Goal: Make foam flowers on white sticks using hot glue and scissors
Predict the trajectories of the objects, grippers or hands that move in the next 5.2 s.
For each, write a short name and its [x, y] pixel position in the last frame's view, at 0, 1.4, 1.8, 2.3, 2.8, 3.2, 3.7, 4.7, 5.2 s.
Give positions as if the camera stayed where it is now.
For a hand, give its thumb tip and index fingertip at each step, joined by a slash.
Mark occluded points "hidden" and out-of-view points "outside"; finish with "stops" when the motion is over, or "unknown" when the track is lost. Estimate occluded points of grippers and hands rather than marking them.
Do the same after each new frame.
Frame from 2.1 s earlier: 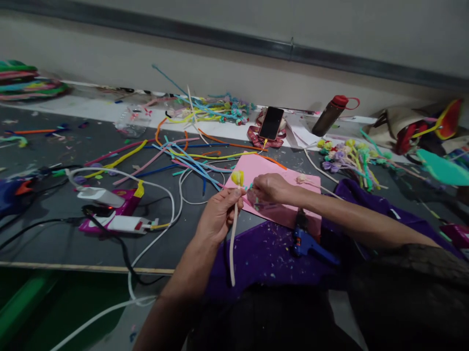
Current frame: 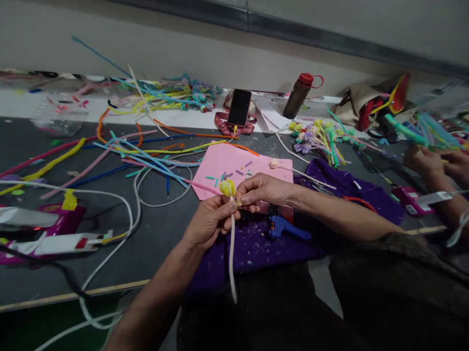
white stick with yellow foam flower: [232, 237] [246, 237] [237, 241] [237, 242] [237, 243] [237, 243] [236, 243] [236, 243] [224, 262]
blue hot glue gun: [280, 225] [300, 209] [271, 220] [267, 220] [266, 223] [265, 224] [267, 223] [267, 226] [268, 231]
left hand: [239, 204]/[234, 209] [247, 206]/[247, 212] [240, 207]/[236, 214] [238, 208]/[236, 214] [238, 211]/[237, 213] [236, 212]/[236, 213] [238, 211]/[235, 213] [238, 209]/[235, 213] [242, 210]/[239, 223]
right hand: [240, 204]/[239, 205] [309, 233]/[290, 221] [277, 243]/[270, 239] [275, 239]/[275, 244] [274, 242]/[274, 246] [273, 245]/[275, 248] [274, 242]/[276, 244] [278, 245]/[280, 247] [285, 234]/[279, 222]

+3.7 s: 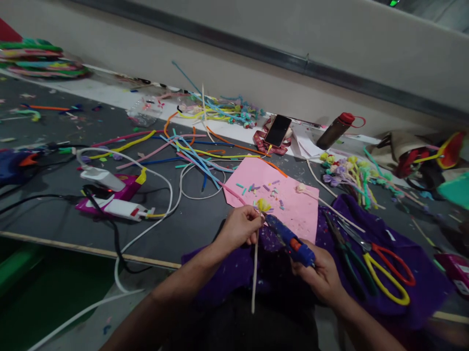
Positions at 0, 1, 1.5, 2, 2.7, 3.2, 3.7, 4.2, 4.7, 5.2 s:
white stick with yellow foam flower: [256, 253] [256, 253] [245, 266] [244, 263] [231, 261] [230, 263] [230, 264] [230, 263] [231, 246] [243, 237]
blue hot glue gun: [292, 242] [291, 245] [290, 251] [290, 255] [291, 260] stops
left hand: [263, 222]/[261, 224] [263, 220]/[261, 223] [270, 223]/[265, 234] [270, 223]/[267, 232] [270, 234]/[264, 241] [269, 236]/[265, 243] [269, 236]/[266, 243] [268, 235]/[266, 242] [263, 213]/[266, 219] [256, 198]/[264, 199]
right hand: [296, 264]/[296, 267] [300, 268]/[301, 271] [307, 260]/[303, 246] [274, 229]/[272, 229] [293, 227]/[287, 226] [281, 228]/[277, 230] [280, 228]/[278, 229] [277, 225]/[277, 226] [289, 224]/[281, 220] [254, 211]/[254, 221]

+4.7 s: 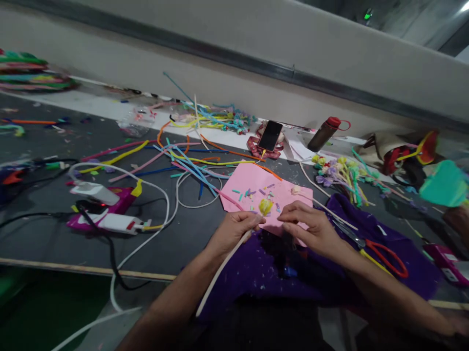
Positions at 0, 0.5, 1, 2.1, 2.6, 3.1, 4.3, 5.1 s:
white stick with yellow foam flower: [232, 253] [244, 242] [257, 243] [235, 233] [235, 234] [236, 236] [257, 229] [252, 230]
left hand: [262, 217]/[265, 224] [254, 204]/[262, 204] [257, 208]/[259, 208] [240, 200]/[239, 211] [244, 201]/[242, 211] [245, 201]/[243, 211] [261, 196]/[261, 203] [258, 198]/[256, 207]
right hand: [287, 227]/[279, 223] [253, 216]/[253, 226] [256, 219]/[262, 229] [269, 200]/[265, 200] [254, 200]/[252, 199] [265, 186]/[261, 184] [269, 198]/[269, 197] [262, 200]/[264, 202]

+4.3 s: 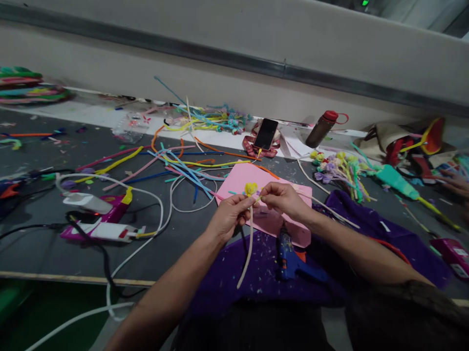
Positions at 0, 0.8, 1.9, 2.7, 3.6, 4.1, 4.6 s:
white stick with yellow foam flower: [251, 232] [246, 234] [244, 235] [260, 264] [268, 248] stops
blue hot glue gun: [292, 260] [292, 260] [292, 260] [300, 256] [299, 235] [296, 233] [292, 236]
left hand: [254, 199]/[255, 206] [251, 200]/[250, 209] [248, 199]/[248, 211] [272, 225]/[269, 231] [265, 213]/[262, 221] stops
right hand: [263, 199]/[263, 199] [255, 202]/[257, 205] [257, 202]/[253, 196] [309, 271]/[301, 252] [301, 256]/[290, 259] [298, 252]/[293, 263] [295, 256]/[293, 265]

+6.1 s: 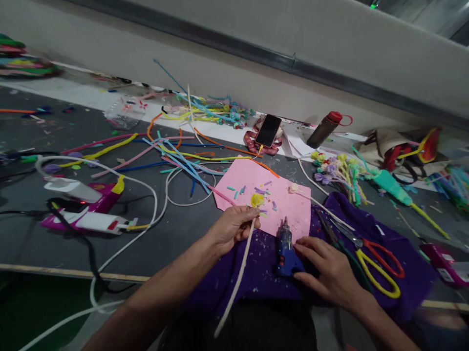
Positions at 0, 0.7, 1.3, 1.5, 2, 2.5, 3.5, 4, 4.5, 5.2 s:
white stick with yellow foam flower: [244, 260] [249, 267] [239, 273] [238, 273] [237, 273] [237, 268] [235, 253] [243, 246] [258, 252] [252, 264]
scissors with yellow and red handles: [369, 256] [369, 256] [369, 256] [369, 256] [369, 256] [369, 256] [369, 256] [369, 256] [379, 254] [376, 259]
left hand: [261, 209]/[259, 222] [266, 216]/[264, 232] [270, 225]/[263, 239] [270, 225]/[262, 239] [269, 227]/[263, 238] [262, 216]/[263, 226] [258, 210]/[259, 220] [260, 211]/[261, 217] [271, 224]/[270, 222] [275, 229]/[270, 230]
right hand: [302, 270]/[298, 247] [272, 226]/[270, 226] [279, 220]/[272, 220] [279, 219]/[271, 219] [278, 220]/[273, 220] [285, 212]/[277, 202] [262, 214]/[258, 200] [286, 233]/[277, 212] [370, 266]/[369, 246] [383, 268]/[371, 239]

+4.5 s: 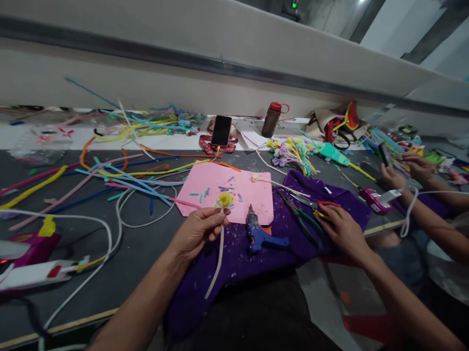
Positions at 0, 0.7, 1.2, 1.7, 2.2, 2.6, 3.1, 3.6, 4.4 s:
white stick with yellow foam flower: [221, 244] [222, 257] [222, 251] [216, 266] [217, 262] [221, 257] [220, 257] [219, 257] [220, 272]
scissors with yellow and red handles: [324, 211] [326, 215] [358, 220] [274, 251] [237, 262] [233, 259] [233, 259] [234, 259] [237, 263]
left hand: [227, 215]/[229, 215] [236, 220]/[235, 222] [233, 216]/[231, 223] [212, 228]/[213, 238] [209, 236]/[210, 240] [214, 236]/[215, 237] [215, 237]/[215, 238] [213, 234]/[214, 239] [210, 235]/[212, 243]
right hand: [322, 222]/[319, 208] [334, 221]/[322, 202] [353, 224]/[352, 199] [262, 268]/[263, 220] [239, 274]/[235, 233] [235, 264]/[234, 228] [236, 264]/[233, 232] [240, 262]/[234, 234] [239, 264]/[237, 235]

